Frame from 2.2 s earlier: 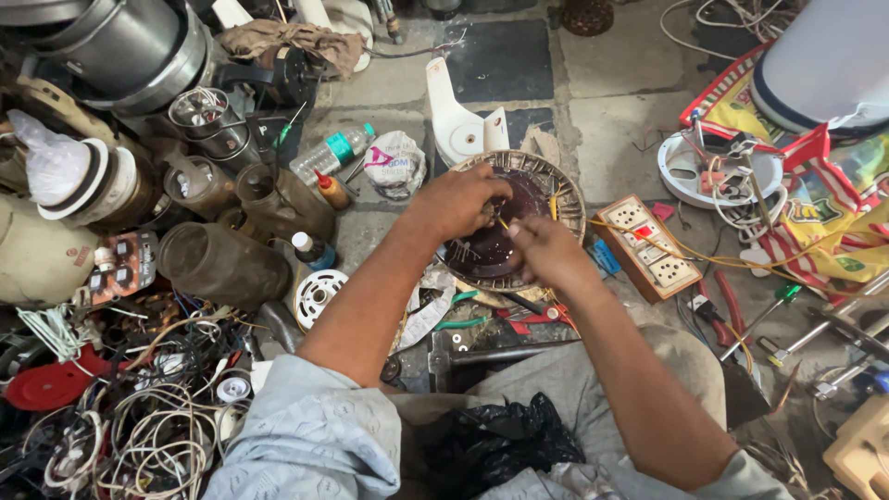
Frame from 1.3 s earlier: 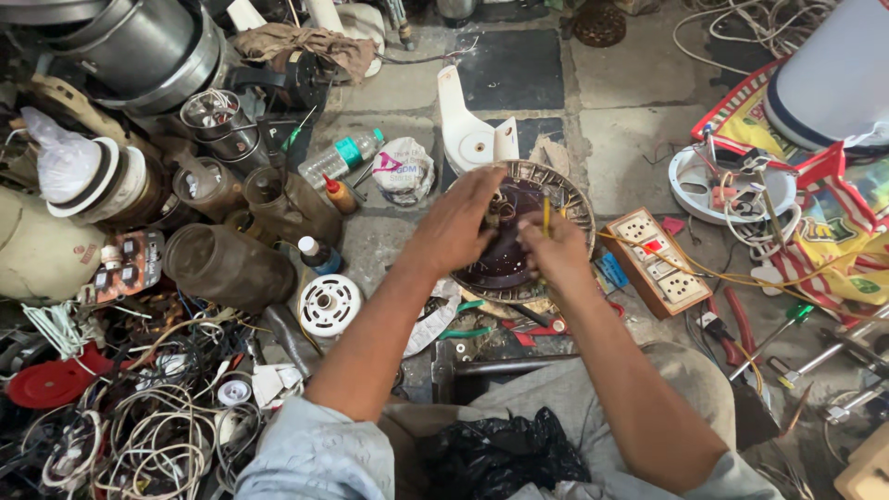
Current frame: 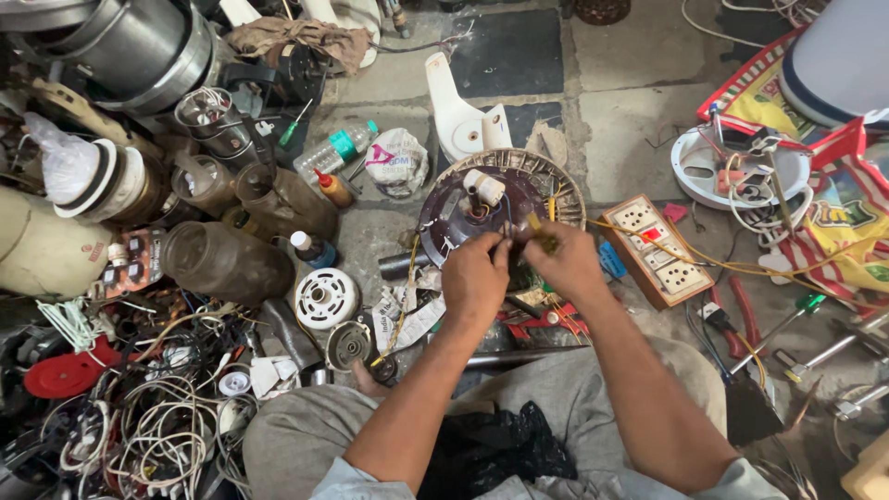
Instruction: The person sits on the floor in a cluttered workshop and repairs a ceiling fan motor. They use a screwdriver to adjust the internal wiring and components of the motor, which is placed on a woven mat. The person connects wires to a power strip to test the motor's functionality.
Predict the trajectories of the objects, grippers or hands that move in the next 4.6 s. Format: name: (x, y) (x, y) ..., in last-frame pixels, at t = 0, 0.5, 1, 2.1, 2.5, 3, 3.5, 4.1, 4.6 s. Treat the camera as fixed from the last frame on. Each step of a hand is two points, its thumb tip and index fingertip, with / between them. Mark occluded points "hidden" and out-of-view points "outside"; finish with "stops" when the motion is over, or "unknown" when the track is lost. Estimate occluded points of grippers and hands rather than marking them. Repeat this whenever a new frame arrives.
yellow screwdriver: (539, 232) (528, 208) (530, 207) (506, 212) (506, 214) (512, 212) (498, 251) stops
left hand: (508, 242)/(502, 240) (477, 248)/(473, 244) (449, 234)/(468, 185) (465, 231)/(468, 177) (463, 232)/(469, 179) (470, 234)/(467, 179) (475, 232)/(458, 177) stops
right hand: (530, 244)/(526, 232) (501, 220)/(507, 216) (499, 218)/(504, 214) (494, 225)/(500, 213) (491, 227)/(499, 219) (496, 225)/(500, 211) (499, 267)/(498, 244) (496, 257)/(495, 243) (503, 248)/(501, 241)

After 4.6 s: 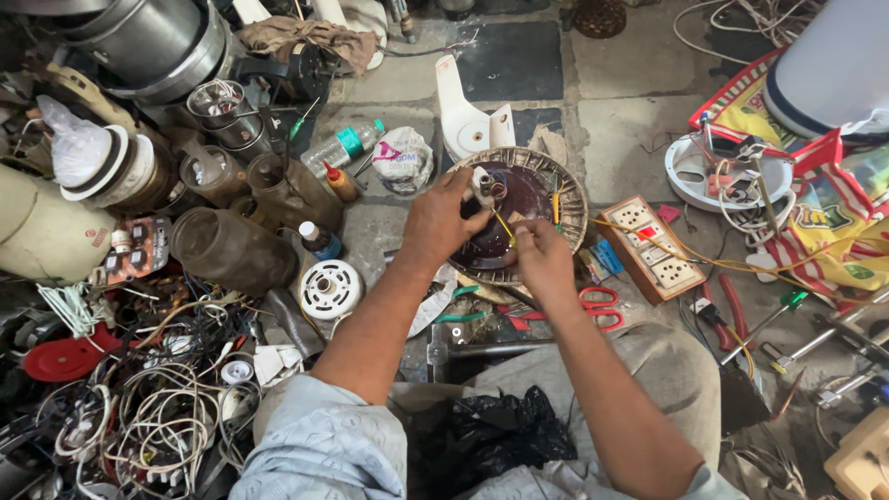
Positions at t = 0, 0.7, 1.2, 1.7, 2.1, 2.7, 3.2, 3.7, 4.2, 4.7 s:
yellow screwdriver: (508, 235) (506, 228) (505, 227) (505, 227) (535, 210) (526, 186) (524, 192) (527, 184) (523, 190) (531, 186)
left hand: (487, 213)/(468, 168) (486, 215)/(466, 167) (488, 215)/(466, 168) (487, 216)/(466, 168) (488, 218)/(467, 170) (486, 219)/(466, 168) (481, 220)/(470, 167) (490, 234)/(477, 212) (490, 231)/(488, 229) (469, 221)/(469, 171)
right hand: (512, 232)/(510, 226) (511, 232)/(511, 230) (510, 235)/(511, 232) (510, 237)/(512, 232) (522, 218)/(522, 225) (508, 197)/(512, 210) (503, 205)/(504, 214) (508, 204)/(511, 211) (504, 211)/(511, 216) (507, 202)/(512, 209)

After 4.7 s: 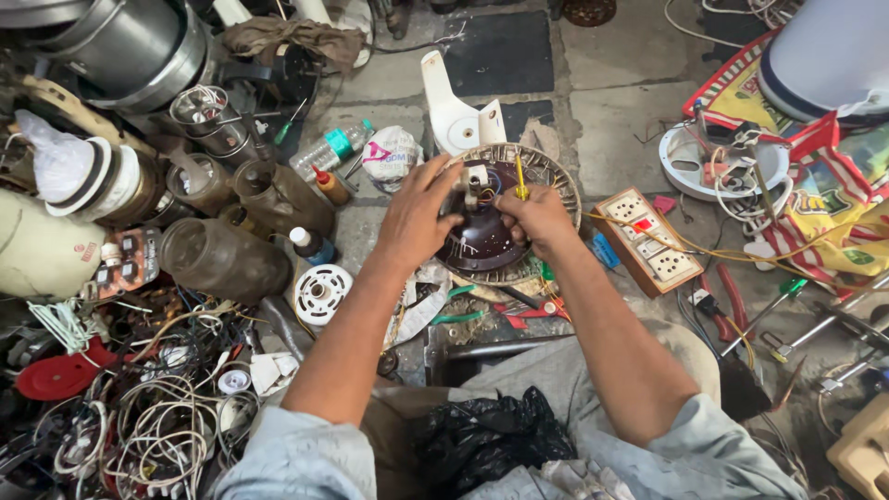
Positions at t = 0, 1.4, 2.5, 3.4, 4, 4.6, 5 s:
yellow screwdriver: (521, 182) (512, 191) (504, 191) (507, 191) (505, 188) (508, 190) (522, 188)
left hand: (458, 220)/(457, 169) (466, 215)/(460, 164) (467, 215)/(458, 165) (464, 217)/(457, 168) (476, 228)/(469, 220) (470, 215)/(482, 175) (483, 200)/(489, 168)

